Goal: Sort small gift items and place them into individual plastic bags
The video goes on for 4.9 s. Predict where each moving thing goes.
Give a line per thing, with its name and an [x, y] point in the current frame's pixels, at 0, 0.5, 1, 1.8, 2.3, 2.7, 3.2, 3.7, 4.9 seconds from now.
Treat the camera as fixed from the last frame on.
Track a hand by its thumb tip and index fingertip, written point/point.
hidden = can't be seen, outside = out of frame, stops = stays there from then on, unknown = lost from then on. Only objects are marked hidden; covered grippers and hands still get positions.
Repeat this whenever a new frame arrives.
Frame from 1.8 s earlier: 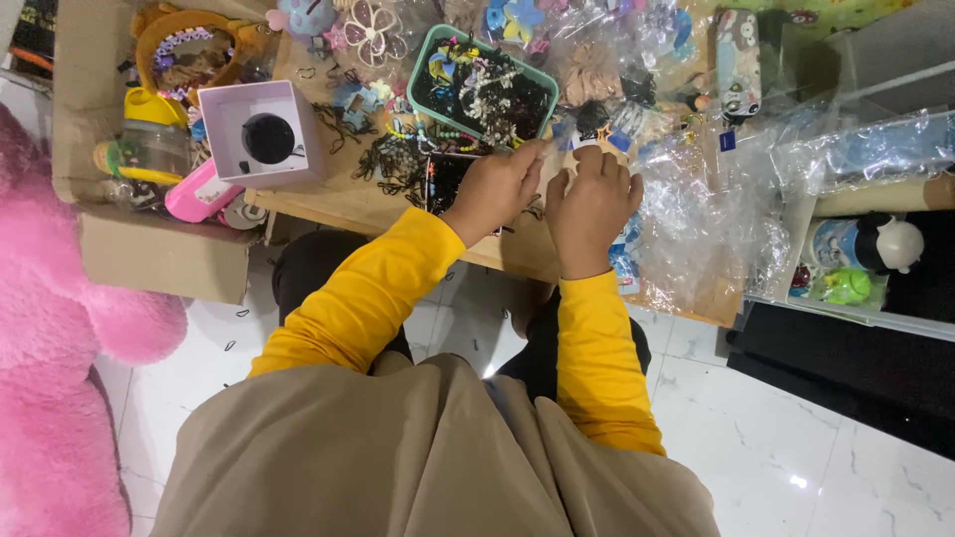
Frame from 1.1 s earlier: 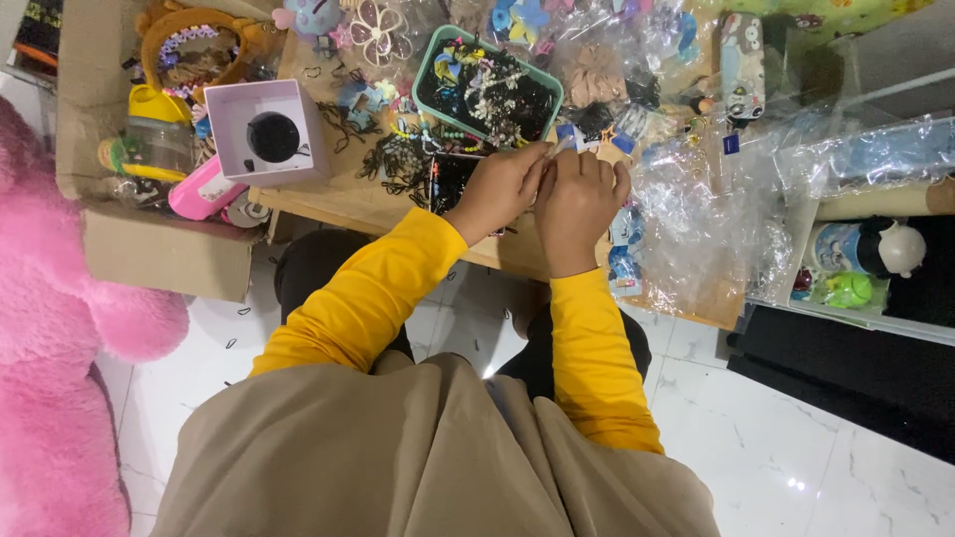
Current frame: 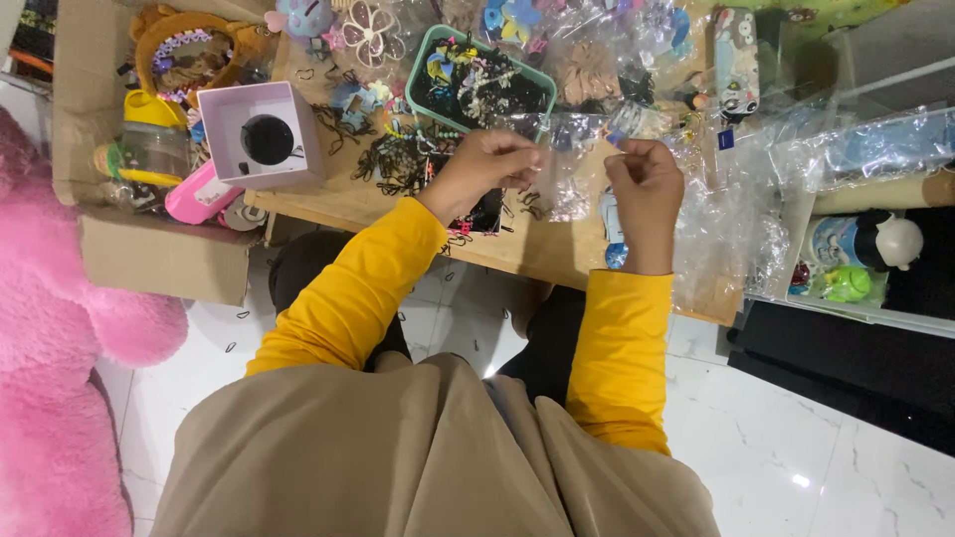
small clear plastic bag: [567, 164] [561, 162] [549, 169] [532, 178] [500, 184] [479, 189] [463, 177] [450, 161] [388, 104]
left hand: [536, 155]/[539, 149] [535, 154]/[538, 148] [533, 149]/[540, 140] [536, 164]/[552, 154] [508, 227]/[511, 141] [481, 231]/[498, 168] [460, 207]/[479, 152] [452, 184]/[466, 124] [434, 123]/[359, 29]
right hand: [612, 159]/[621, 146] [598, 143]/[590, 142] [583, 157]/[574, 156] [561, 185]/[536, 161] [527, 178]/[507, 175] [484, 168]/[464, 162] [446, 180]/[430, 168] [484, 159]/[463, 133] [586, 156]/[595, 134]

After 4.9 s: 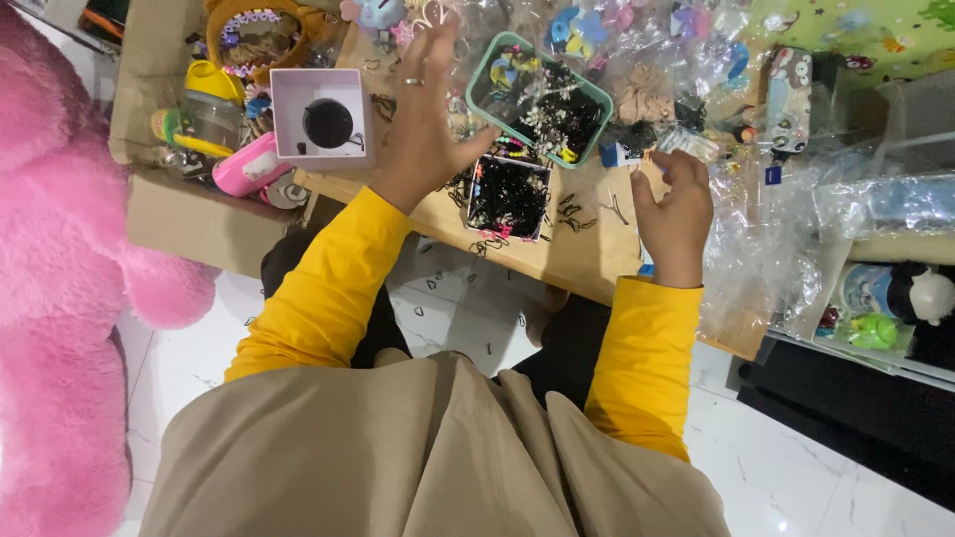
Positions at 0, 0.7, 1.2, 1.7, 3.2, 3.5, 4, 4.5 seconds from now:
small clear plastic bag: [463, 101] [571, 148] [577, 136] [472, 116] [437, 94] [431, 92] [426, 69] [482, 94]
colorful beaded necklace: [504, 146] [504, 146] [504, 146] [504, 146] hidden hidden [506, 94] [610, 65]
left hand: [500, 125]/[452, 26] [577, 182]/[576, 93] [586, 172]/[587, 88] [504, 130]/[442, 56] [482, 120]/[413, 27] [471, 115]/[405, 21] [456, 95]/[381, 6] [507, 129]/[453, 23]
right hand: [641, 174]/[653, 154] [610, 284]/[620, 250] [603, 276]/[610, 236] [584, 278]/[586, 235] [512, 165]/[507, 143] [512, 138]/[501, 110] [522, 66]/[507, 41] outside

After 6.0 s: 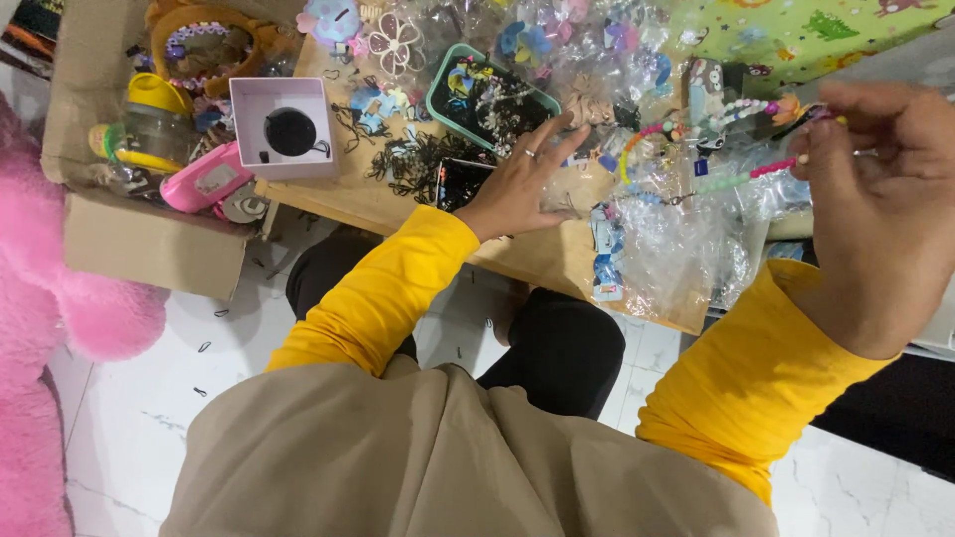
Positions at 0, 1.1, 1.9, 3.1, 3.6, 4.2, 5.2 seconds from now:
small clear plastic bag: [576, 176] [575, 178] [581, 181] [569, 186] [568, 188] [562, 173] [551, 143]
colorful beaded necklace: [698, 152] [664, 162] [632, 165] [583, 168] [574, 178] [574, 160] [561, 140]
left hand: [574, 222]/[585, 131] [576, 220]/[583, 126] [580, 222]/[586, 130] [590, 214]/[577, 132] [585, 219]/[581, 131] [588, 199]/[553, 115] [565, 158]/[525, 89]
right hand: [829, 120]/[833, 94] [779, 136]/[772, 110] [707, 147]/[700, 126] [613, 172]/[609, 181] [579, 171]/[590, 168] [574, 187]/[578, 184] [557, 150]/[579, 127]

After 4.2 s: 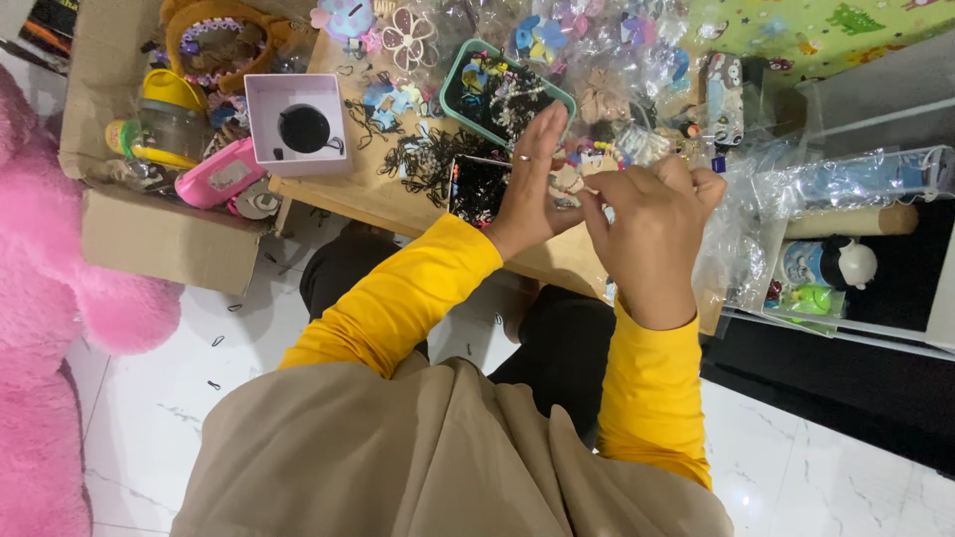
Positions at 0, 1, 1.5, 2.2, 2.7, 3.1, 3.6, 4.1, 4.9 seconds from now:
small clear plastic bag: [573, 173] [561, 143] [574, 159] [579, 174] [574, 174] [571, 173] [576, 167] [583, 178] [589, 181]
colorful beaded necklace: [585, 161] [572, 140] [588, 165] [577, 179] [574, 183] [568, 184] [573, 182] [579, 192] [583, 193]
left hand: [598, 200]/[564, 115] [576, 158]/[536, 88] [572, 180]/[550, 81] [566, 180]/[587, 144] [555, 140]/[573, 128] [557, 130]/[571, 120] [552, 128]/[560, 121] [554, 134]/[564, 127] [548, 136]/[558, 153]
right hand: [585, 189]/[590, 186] [568, 150]/[590, 126] [624, 150]/[603, 148] [605, 162]/[628, 133] [623, 153]/[625, 148] [620, 154]/[623, 147] [627, 162]/[632, 158] [629, 176]/[641, 173] [645, 187]/[643, 193]

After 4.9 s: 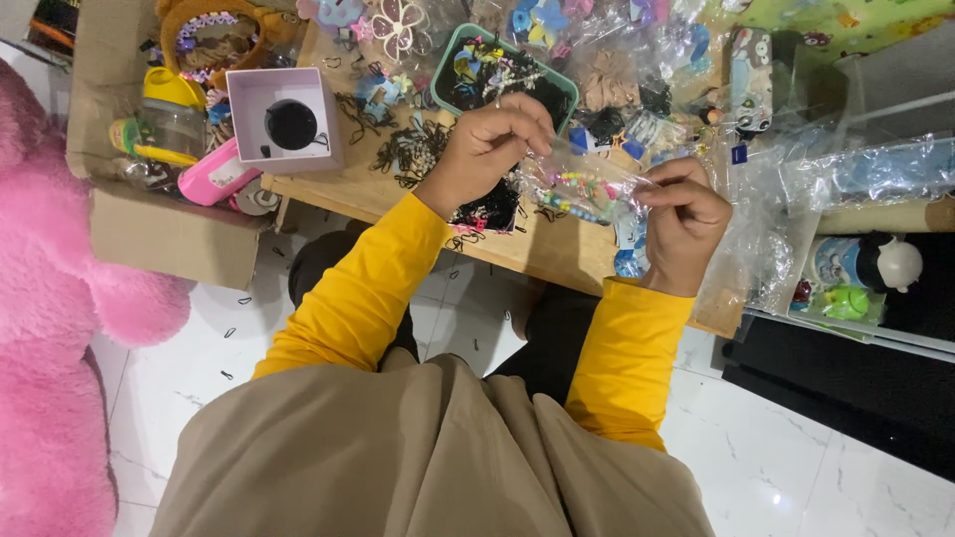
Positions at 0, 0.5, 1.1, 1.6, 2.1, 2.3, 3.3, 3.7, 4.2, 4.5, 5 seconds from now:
small clear plastic bag: [582, 182] [580, 184] [580, 179] [584, 169] [584, 168] [581, 169] [561, 162] [573, 168] [582, 172] stops
colorful beaded necklace: [576, 195] [575, 193] [577, 184] [581, 173] [579, 174] [574, 178] [558, 174] [570, 176] [576, 181] stops
left hand: [537, 134]/[546, 153] [533, 138]/[540, 158] [526, 138]/[542, 151] [548, 144]/[543, 138] [546, 139]/[553, 92] [543, 140]/[550, 135] [558, 156]/[551, 122] [556, 148]/[567, 129] [558, 157]/[570, 131] [554, 152]/[570, 146] [555, 153]/[573, 153]
right hand: [645, 188]/[644, 195] [649, 180]/[642, 189] [647, 176]/[639, 184] [630, 176]/[639, 174] [639, 172]/[668, 167] [632, 172]/[663, 156] [590, 142]/[588, 153] [637, 141]/[615, 155] [667, 140]/[629, 157] [644, 141]/[628, 166] [648, 140]/[625, 167]

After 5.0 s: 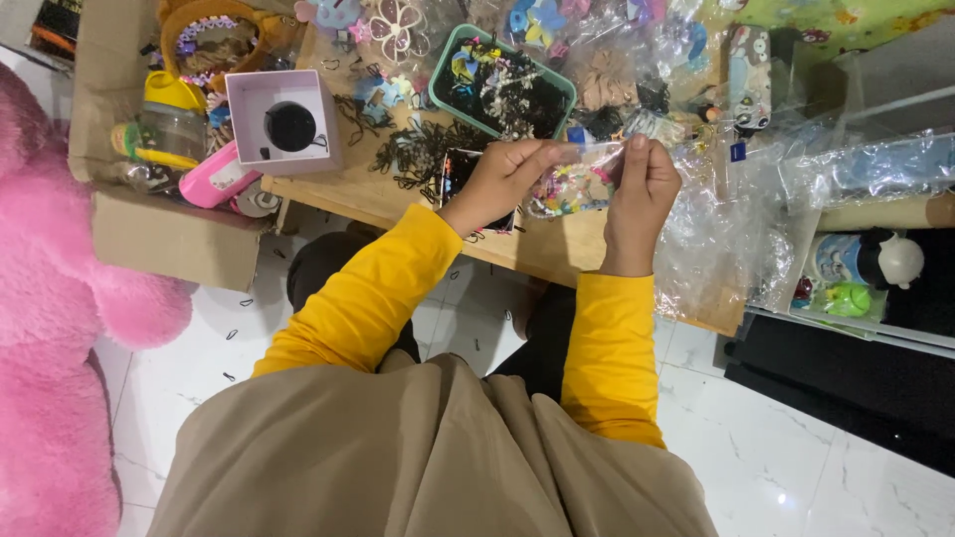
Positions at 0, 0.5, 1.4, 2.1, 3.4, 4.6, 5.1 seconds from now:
small clear plastic bag: [577, 178] [587, 174] [525, 126] [541, 181] [548, 147] [574, 55] outside
colorful beaded necklace: [573, 186] [584, 184] [534, 130] [556, 185] [551, 156] [577, 55] outside
left hand: [553, 152]/[570, 152] [571, 178]/[577, 159] [499, 91]/[542, 98] [533, 117]/[546, 124] [506, 97]/[528, 99] [456, 56]/[486, 56] [471, 65]/[495, 59]
right hand: [645, 138]/[623, 166] [660, 139]/[639, 163] [593, 164]/[603, 140] [564, 191]/[579, 154] [578, 147]/[580, 146] [599, 51]/[598, 54] [584, 3]/outside

